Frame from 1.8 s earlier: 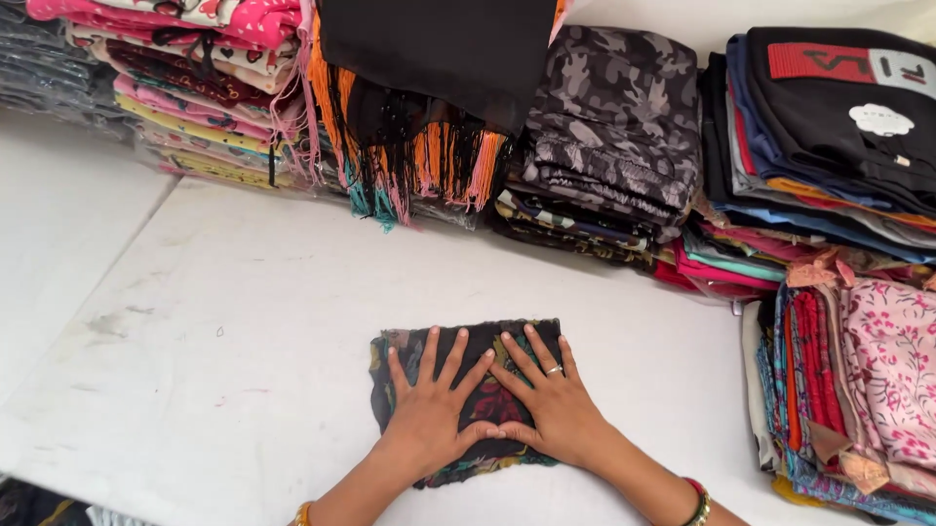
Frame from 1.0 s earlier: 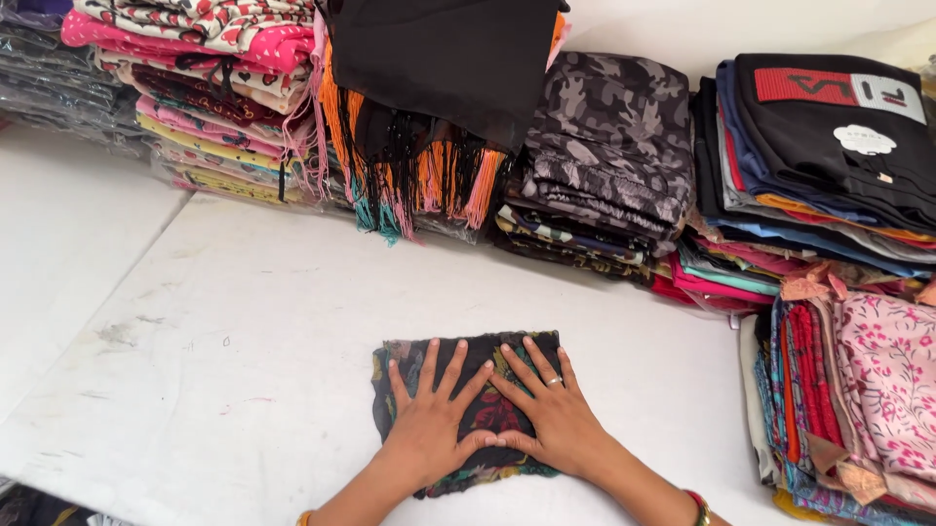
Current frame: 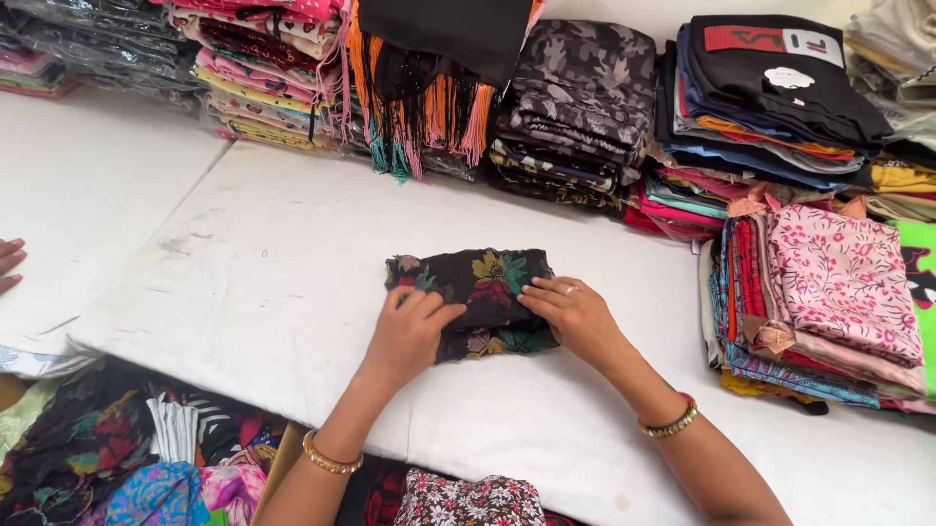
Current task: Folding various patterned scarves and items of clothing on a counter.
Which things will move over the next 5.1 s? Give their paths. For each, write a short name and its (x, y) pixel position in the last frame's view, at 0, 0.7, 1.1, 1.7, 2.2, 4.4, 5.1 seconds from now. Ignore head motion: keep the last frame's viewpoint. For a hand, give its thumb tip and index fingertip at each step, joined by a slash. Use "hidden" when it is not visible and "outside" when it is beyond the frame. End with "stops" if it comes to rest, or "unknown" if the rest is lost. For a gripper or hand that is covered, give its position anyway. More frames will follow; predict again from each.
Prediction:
black floral scarf: (474, 302) (473, 300) (530, 315) outside outside (819, 253) (819, 253)
left hand: (435, 325)/(457, 307) (465, 367)/(448, 313) (447, 317)/(468, 291) (892, 162)/(917, 167) (858, 217)/(873, 222) (187, 357)/(138, 331) (91, 413)/(85, 407)
right hand: (547, 314)/(523, 296) (537, 344)/(527, 320) (597, 333)/(588, 313) outside (816, 345)/(846, 314) (762, 302)/(766, 242) (466, 370)/(448, 327)

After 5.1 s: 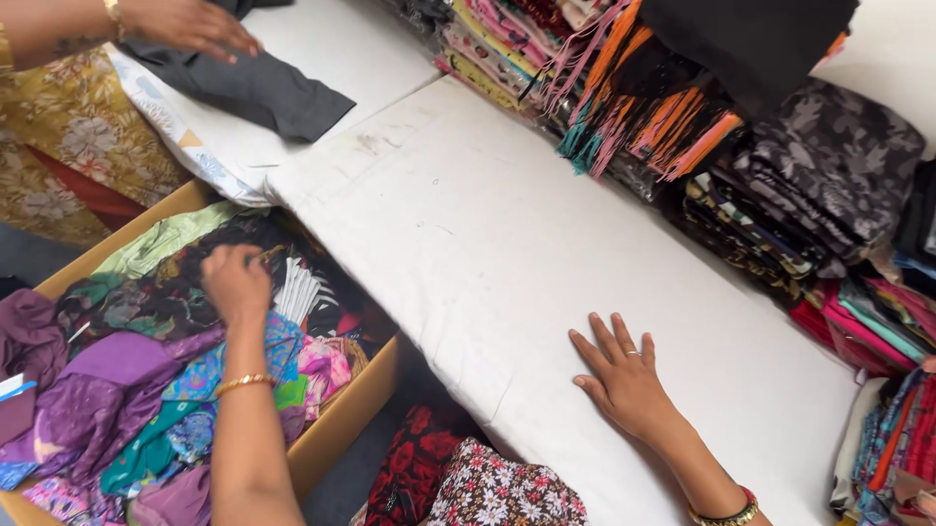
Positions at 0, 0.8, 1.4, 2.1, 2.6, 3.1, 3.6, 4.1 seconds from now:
yellow and green patterned scarf: hidden hidden (344, 176) (603, 303) (576, 296) (572, 297) (623, 306) (618, 308)
left hand: (258, 261)/(256, 254) (321, 258)/(290, 231) (323, 164)/(318, 140) (615, 310)/(624, 294) (588, 337)/(581, 306) (584, 345)/(584, 328) (591, 257)/(593, 235) (512, 296)/(529, 304)
right hand: (575, 380)/(573, 334) (576, 377)/(574, 336) (580, 377)/(581, 337) (597, 380)/(613, 324) (608, 368)/(609, 323) (611, 351)/(633, 319) (692, 325)/(713, 282) (719, 378)/(708, 363)

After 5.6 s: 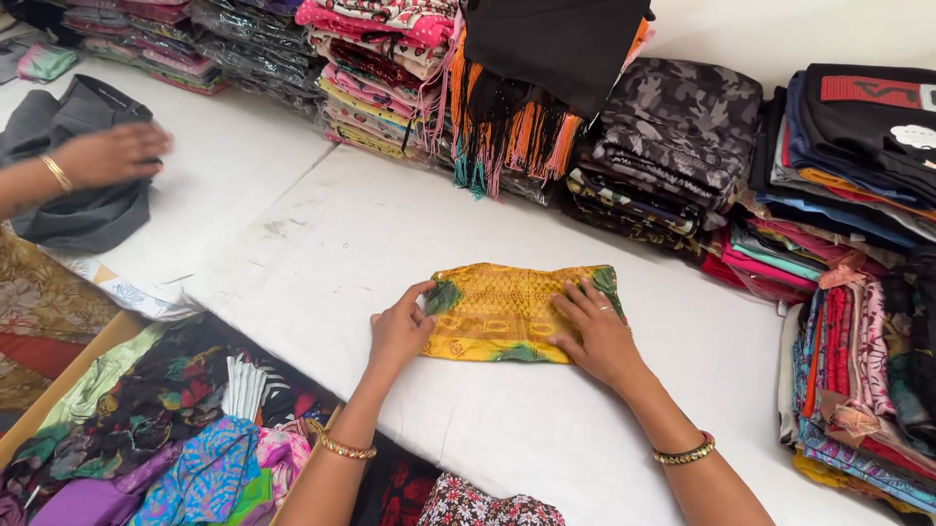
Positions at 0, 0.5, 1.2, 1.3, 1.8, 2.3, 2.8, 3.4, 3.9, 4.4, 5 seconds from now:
yellow and green patterned scarf: (512, 313) (516, 315) (516, 314) (516, 314) (510, 314) (512, 316) (520, 316) (523, 319) (570, 318) (574, 319) (562, 318)
left hand: (433, 318)/(430, 286) (476, 275)/(485, 270) (345, 243)/(346, 246) (323, 249)/(320, 257) (442, 308)/(439, 274) (416, 341)/(427, 309) (442, 329)/(433, 311) (456, 325)/(451, 284) (598, 319)/(601, 277) (583, 346)/(588, 317) (584, 358)/(588, 321)
right hand: (549, 333)/(556, 293) (545, 342)/(546, 302) (547, 341)/(547, 302) (546, 342)/(546, 302) (546, 341)/(548, 302) (545, 342)/(548, 300) (535, 365)/(529, 317) (544, 360)/(532, 317) (614, 294)/(613, 281) (614, 317)/(620, 285) (565, 333)/(577, 288)

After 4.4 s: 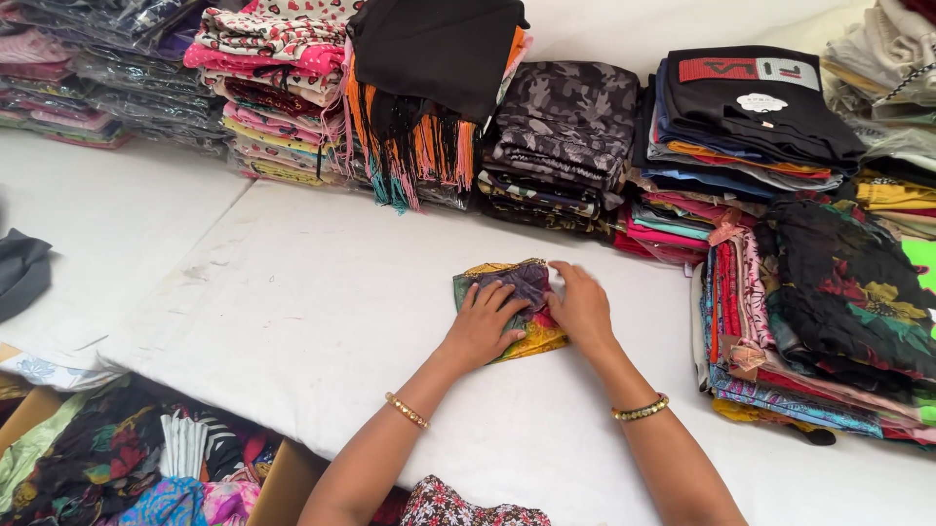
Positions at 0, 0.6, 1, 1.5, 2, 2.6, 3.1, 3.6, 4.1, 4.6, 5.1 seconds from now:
yellow and green patterned scarf: (512, 308) (502, 310) (501, 310) (502, 312) (508, 314) (516, 318) (598, 273) outside (860, 256) (614, 318) (592, 333)
left hand: (521, 333)/(522, 304) (524, 343)/(525, 309) (481, 329)/(482, 287) (524, 339)/(528, 282) (518, 359)/(523, 283) (503, 298)/(505, 278) (475, 275)/(478, 263) (473, 283)/(478, 272) (516, 302)/(524, 292) (555, 278)/(599, 297) (559, 328)/(570, 278)
right hand: (546, 300)/(548, 270) (505, 323)/(511, 279) (502, 327)/(511, 280) (507, 324)/(516, 283) (520, 313)/(530, 275) (533, 318)/(556, 272) (622, 269)/(629, 221) outside (893, 259)/(910, 195) (557, 363)/(561, 314) (615, 341)/(639, 295)

